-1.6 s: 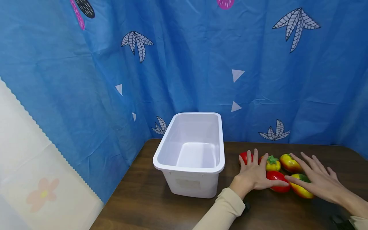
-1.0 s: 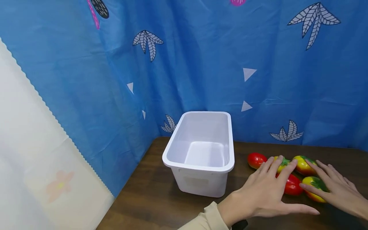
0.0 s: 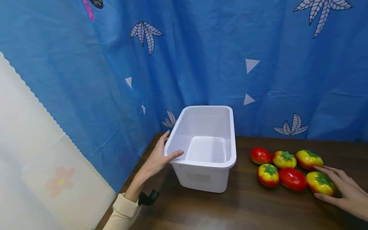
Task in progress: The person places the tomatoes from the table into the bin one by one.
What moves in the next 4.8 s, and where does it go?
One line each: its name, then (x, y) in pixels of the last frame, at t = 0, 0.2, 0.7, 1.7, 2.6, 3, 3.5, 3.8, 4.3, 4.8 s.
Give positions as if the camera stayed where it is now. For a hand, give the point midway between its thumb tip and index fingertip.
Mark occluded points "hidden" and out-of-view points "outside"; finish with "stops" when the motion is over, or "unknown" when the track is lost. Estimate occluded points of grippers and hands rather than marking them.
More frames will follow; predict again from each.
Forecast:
yellow-red tomato with green leaves: (320, 183) (320, 183) (319, 182) (314, 157) (259, 129) (239, 121) (213, 112) (201, 110) (198, 111) (201, 113)
right hand: (318, 182) (318, 184) (316, 181) (315, 151) (257, 125) (236, 117) (211, 108) (199, 107) (196, 107) (199, 110)

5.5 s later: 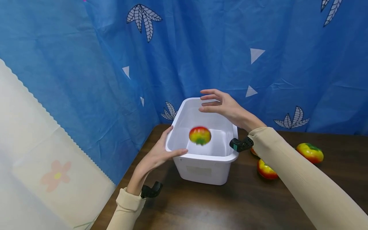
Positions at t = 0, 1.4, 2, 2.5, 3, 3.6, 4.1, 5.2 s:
red tomato: (295, 174) (295, 174) (295, 174) (295, 174) (295, 174) (301, 177) (301, 178) (307, 171)
right hand: (201, 100) (268, 130) (289, 149) (294, 158) (294, 169) (294, 171) (294, 171) (299, 163)

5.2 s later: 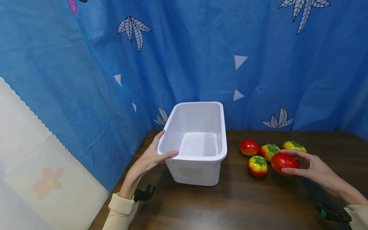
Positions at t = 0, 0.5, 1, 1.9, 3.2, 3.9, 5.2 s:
red tomato: (285, 164) (269, 148) (246, 130) (209, 120) (190, 115) (189, 116) (189, 142)
right hand: (283, 160) (268, 143) (245, 127) (209, 117) (189, 111) (187, 113) (207, 112)

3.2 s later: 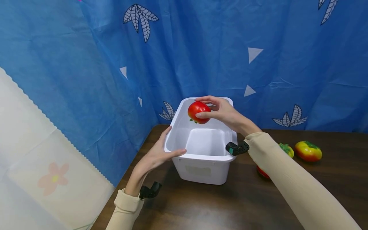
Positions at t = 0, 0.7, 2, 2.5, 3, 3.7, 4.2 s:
red tomato: (199, 112) (198, 113) (197, 140) stops
yellow-red tomato with green leaves: (262, 172) (262, 172) (262, 172) (262, 172) (262, 172) (262, 172) (273, 177)
right hand: (197, 108) (196, 109) (218, 110) (244, 128) (260, 145) (262, 162) (263, 170)

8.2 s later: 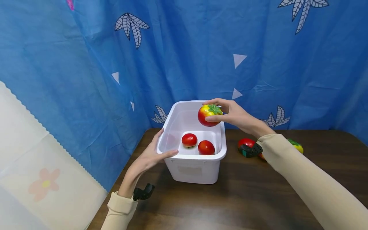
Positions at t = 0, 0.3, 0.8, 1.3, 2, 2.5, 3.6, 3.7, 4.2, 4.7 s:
yellow-red tomato with green leaves: (210, 115) (202, 114) (195, 112) (193, 114) (190, 113) (191, 118) hidden hidden hidden (188, 153)
right hand: (206, 112) (199, 111) (191, 108) (188, 110) (186, 110) (188, 108) (241, 107) (251, 109) (287, 123) (293, 130)

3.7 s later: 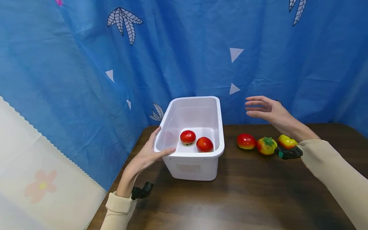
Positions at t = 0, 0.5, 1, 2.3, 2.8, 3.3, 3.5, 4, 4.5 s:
yellow-red tomato with green leaves: (288, 142) (288, 142) (288, 142) (289, 142) (289, 143) (289, 144) (290, 142) (283, 132) (261, 121)
right hand: (248, 105) (285, 118) (290, 125) (289, 137) unknown

